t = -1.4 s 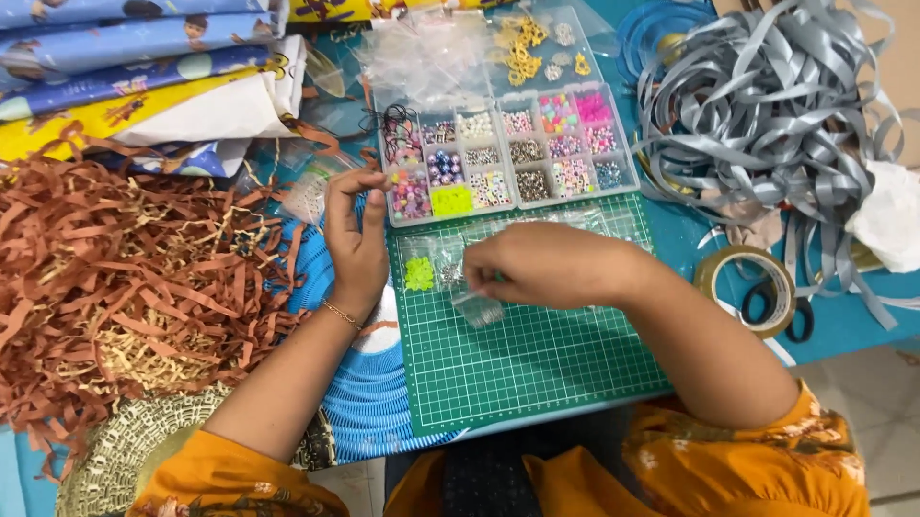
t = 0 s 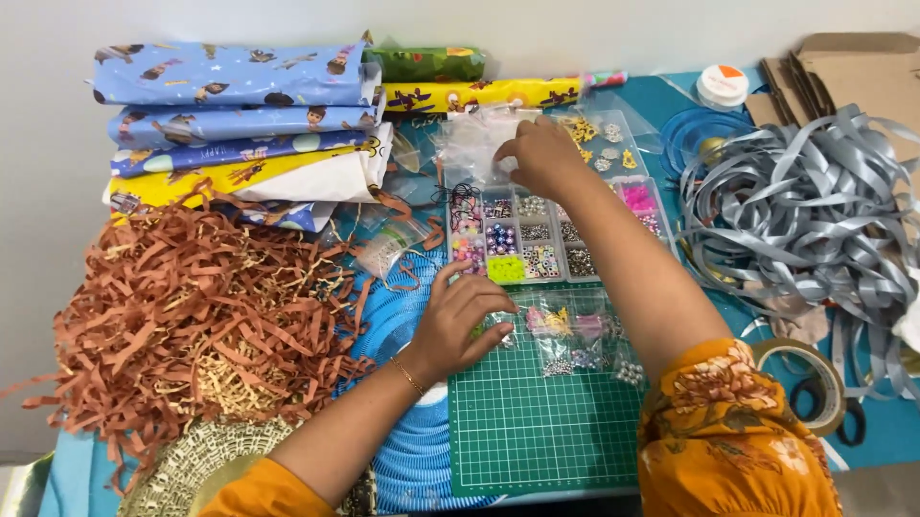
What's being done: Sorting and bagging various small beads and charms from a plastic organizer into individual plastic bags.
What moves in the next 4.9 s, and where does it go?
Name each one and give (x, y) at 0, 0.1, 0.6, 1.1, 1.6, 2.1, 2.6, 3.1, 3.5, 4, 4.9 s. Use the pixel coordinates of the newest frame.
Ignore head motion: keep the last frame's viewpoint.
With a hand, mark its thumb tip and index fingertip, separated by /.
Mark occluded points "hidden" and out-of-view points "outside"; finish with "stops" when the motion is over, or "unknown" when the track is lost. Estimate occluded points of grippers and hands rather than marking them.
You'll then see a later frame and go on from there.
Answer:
empty clear zip bag: (499, 158) (499, 160) (530, 208) (527, 334) (533, 338) (530, 334) (529, 320) stops
left hand: (514, 326)/(514, 310) (513, 326)/(513, 311) (497, 303)/(486, 280) (521, 328)/(517, 324) (536, 346)/(540, 321) (533, 339)/(537, 310) (528, 346)/(518, 328) (527, 338)/(525, 327) (529, 339)/(524, 326) (526, 336)/(522, 325) (527, 336)/(517, 330)
right hand: (513, 176)/(504, 162) (510, 173)/(501, 163) (534, 210)/(525, 203) (540, 338)/(539, 332) (542, 340)/(555, 342) (540, 338)/(545, 337) (544, 335)/(553, 336) (539, 339)/(551, 343) stops

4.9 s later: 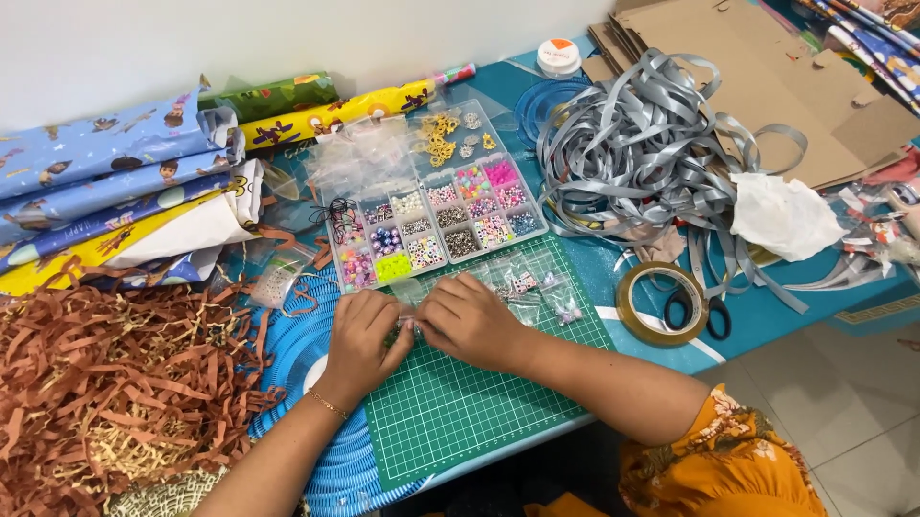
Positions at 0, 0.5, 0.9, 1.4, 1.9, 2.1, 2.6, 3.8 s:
empty clear zip bag: (410, 300) (415, 306) (418, 311) (413, 318) (405, 319) (408, 318) (417, 317) (394, 307)
left hand: (413, 319)/(406, 316) (416, 321)/(403, 330) (417, 318)/(405, 327) (426, 325)/(415, 299) (424, 325)/(410, 293) (421, 325)/(414, 296) (422, 330)/(418, 302) (410, 310)/(392, 280)
right hand: (416, 317)/(424, 320) (418, 323)/(426, 319) (423, 310)/(438, 317) (420, 326)/(438, 333) (414, 328)/(415, 318) (411, 334)/(422, 327) (407, 339)/(422, 332) (517, 228)/(505, 234)

